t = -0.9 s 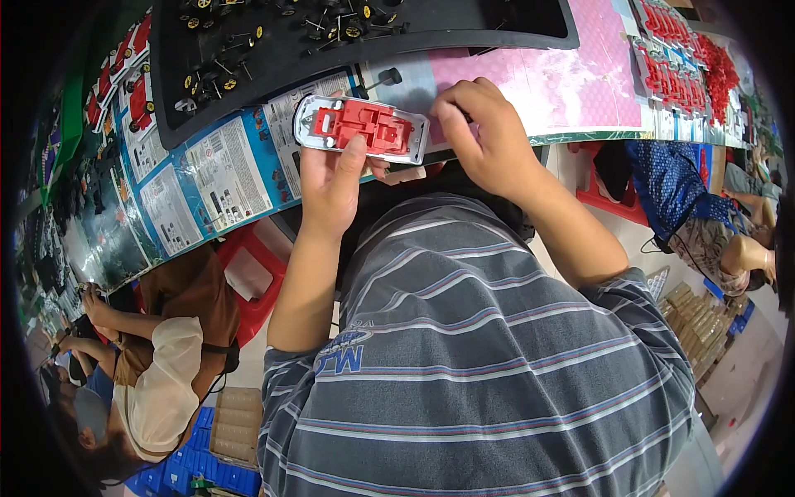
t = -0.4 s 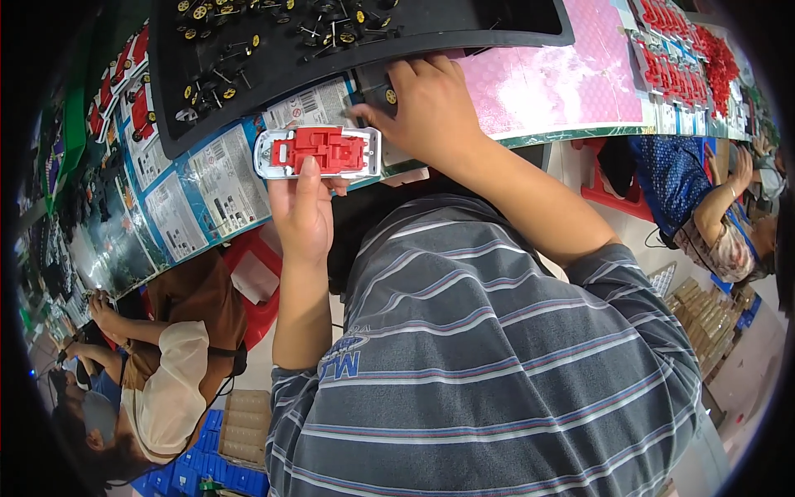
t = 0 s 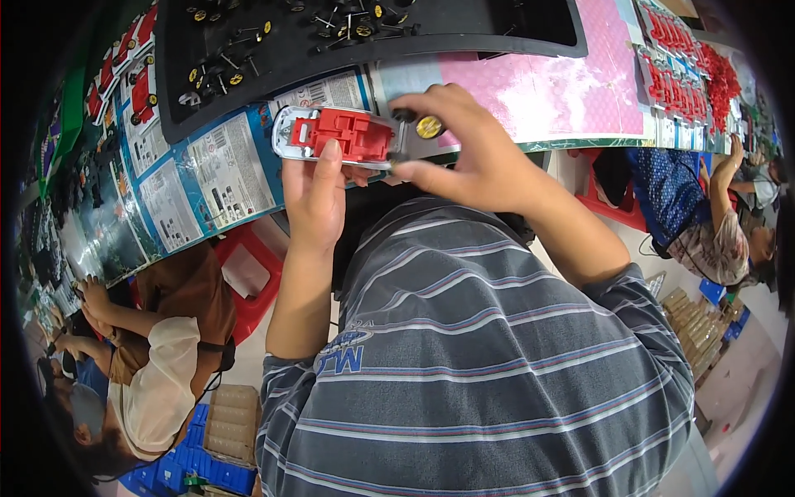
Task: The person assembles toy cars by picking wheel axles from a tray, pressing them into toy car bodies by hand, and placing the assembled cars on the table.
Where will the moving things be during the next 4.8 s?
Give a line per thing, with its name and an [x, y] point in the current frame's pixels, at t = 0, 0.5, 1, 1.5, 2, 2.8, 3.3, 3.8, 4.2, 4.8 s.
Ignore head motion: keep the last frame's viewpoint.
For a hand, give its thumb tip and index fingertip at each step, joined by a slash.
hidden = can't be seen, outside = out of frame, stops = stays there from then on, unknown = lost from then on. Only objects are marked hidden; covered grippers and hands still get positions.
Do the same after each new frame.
red and white toy car body: [335, 137] [351, 129] [352, 127] [350, 129] [349, 129] [350, 129] [352, 126] [360, 122] [360, 128] [357, 130]
axle with black and yellow wheels: [429, 128] [416, 132] [422, 130] [420, 129] [422, 131] [431, 127] [349, 114] [334, 123] [321, 119] [319, 121]
left hand: [330, 143]/[324, 107] [350, 137]/[346, 106] [350, 139]/[344, 103] [348, 140]/[341, 102] [343, 138]/[333, 99] [345, 138]/[340, 103] [374, 153]/[363, 117] [373, 148]/[368, 126] [359, 138]/[353, 102] [354, 138]/[345, 100]
right hand: [407, 175]/[397, 106] [410, 165]/[403, 107] [404, 168]/[406, 104] [396, 172]/[405, 106] [397, 177]/[406, 109] [399, 167]/[409, 104] [339, 156]/[348, 99] [351, 151]/[358, 94] [415, 169]/[408, 105] [404, 178]/[398, 109]

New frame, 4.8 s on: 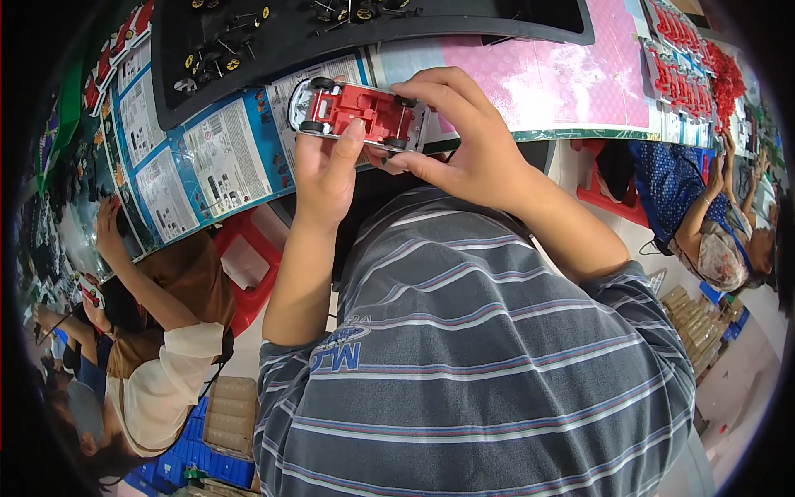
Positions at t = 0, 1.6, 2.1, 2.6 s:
red and white toy car body: [356, 116] [142, 120] [140, 65] [140, 65]
left hand: [353, 123]/[345, 85] [123, 117]/[133, 110] [92, 108]/[87, 100] unknown
right hand: [404, 164]/[399, 93] [432, 113]/[431, 99] [436, 118]/[433, 101] [422, 124]/[419, 103]

